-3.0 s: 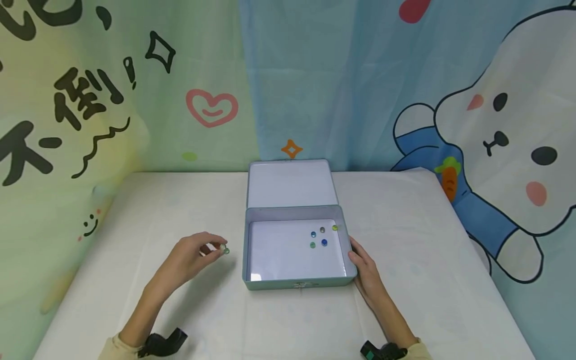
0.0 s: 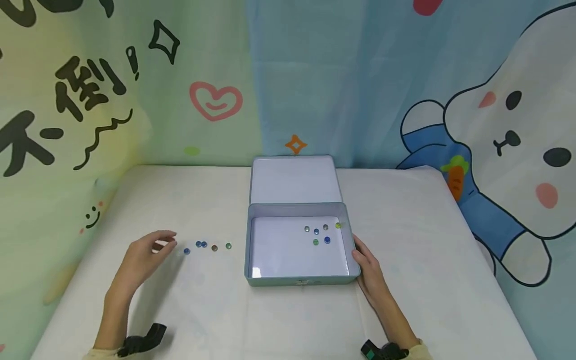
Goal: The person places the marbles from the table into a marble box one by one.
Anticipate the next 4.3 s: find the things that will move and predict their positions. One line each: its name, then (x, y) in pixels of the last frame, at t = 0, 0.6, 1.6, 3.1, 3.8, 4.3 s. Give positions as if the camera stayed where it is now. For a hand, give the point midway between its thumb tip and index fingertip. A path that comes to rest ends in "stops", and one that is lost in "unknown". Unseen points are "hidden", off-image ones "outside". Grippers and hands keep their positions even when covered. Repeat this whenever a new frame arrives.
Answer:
blue glass marble: (186, 251) (187, 251) (194, 247) (309, 205) (297, 230) (297, 235)
left hand: (189, 238) (197, 250) (203, 248) (315, 206) (304, 232) (304, 235)

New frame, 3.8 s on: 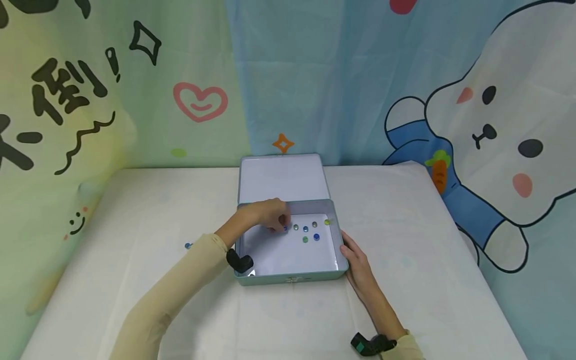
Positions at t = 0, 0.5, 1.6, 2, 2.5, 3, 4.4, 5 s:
blue glass marble: (285, 228) (286, 233) (299, 231) stops
blue glass marble: (187, 245) (187, 245) (187, 245) (187, 245) (187, 245) (187, 245) (258, 208) (301, 210)
left hand: (292, 229) (293, 233) (191, 243) (189, 248) (197, 245) (198, 245) (266, 211) (308, 212)

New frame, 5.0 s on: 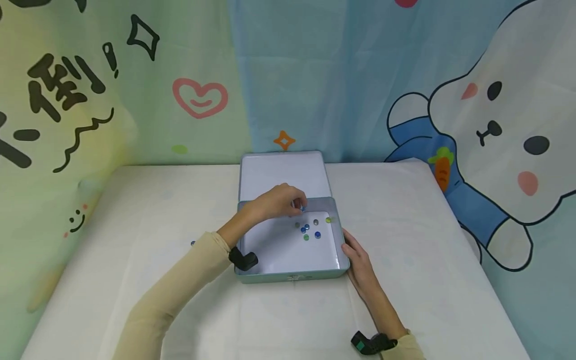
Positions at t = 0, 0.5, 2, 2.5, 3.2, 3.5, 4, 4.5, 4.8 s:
blue glass marble: (302, 208) (288, 222) (287, 238) stops
dark blue glass marble: (193, 242) (193, 242) (193, 242) (193, 242) (193, 242) (193, 242) (199, 239) (217, 233) (234, 223)
left hand: (310, 210) (295, 224) (208, 221) (202, 243) (205, 243) (205, 242) (211, 239) (229, 234) (246, 226)

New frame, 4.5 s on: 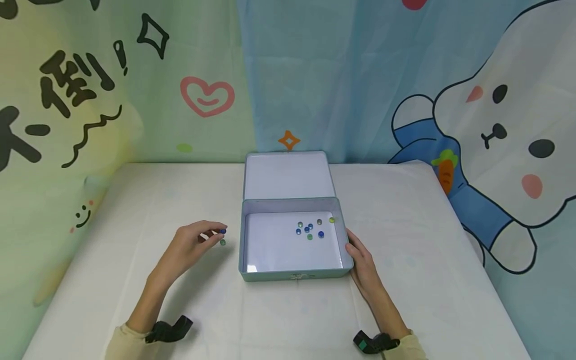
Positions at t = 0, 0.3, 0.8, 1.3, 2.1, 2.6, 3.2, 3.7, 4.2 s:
dark blue glass marble: (222, 231) (240, 222) (284, 209) (297, 218) (292, 231) (295, 236) stops
left hand: (234, 232) (251, 224) (290, 211) (301, 219) (295, 233) (292, 220) (216, 229) (217, 244) (217, 243)

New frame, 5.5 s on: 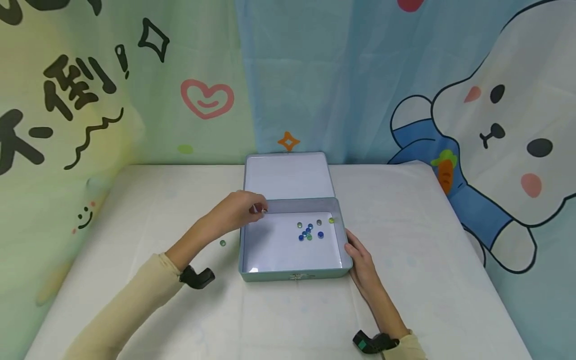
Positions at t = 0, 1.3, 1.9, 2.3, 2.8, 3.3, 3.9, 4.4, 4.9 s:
reddish brown glass marble: (265, 210) (286, 231) (295, 231) stops
green glass marble: (222, 243) (222, 243) (222, 243) (222, 243) (222, 243) (222, 242) (221, 239) (232, 216) (274, 207)
left hand: (272, 214) (292, 233) (292, 226) (248, 206) (228, 241) (233, 242) (230, 238) (242, 218) (283, 210)

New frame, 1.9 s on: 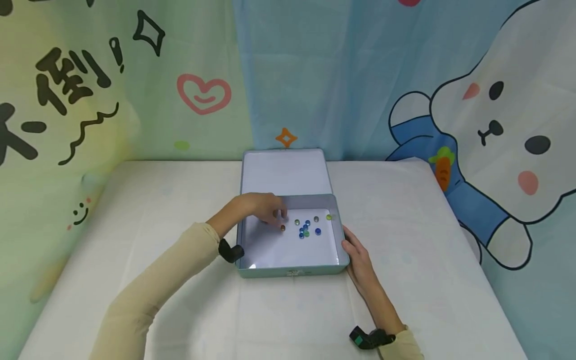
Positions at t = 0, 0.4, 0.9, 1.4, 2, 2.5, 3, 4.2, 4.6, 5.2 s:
green glass marble: (219, 239) (219, 239) (219, 239) (220, 239) (219, 235) (229, 213) (271, 204) (286, 227) stops
left hand: (289, 223) (245, 203) (225, 238) (231, 239) (228, 235) (239, 215) (280, 207) (294, 227) (291, 228) (281, 205)

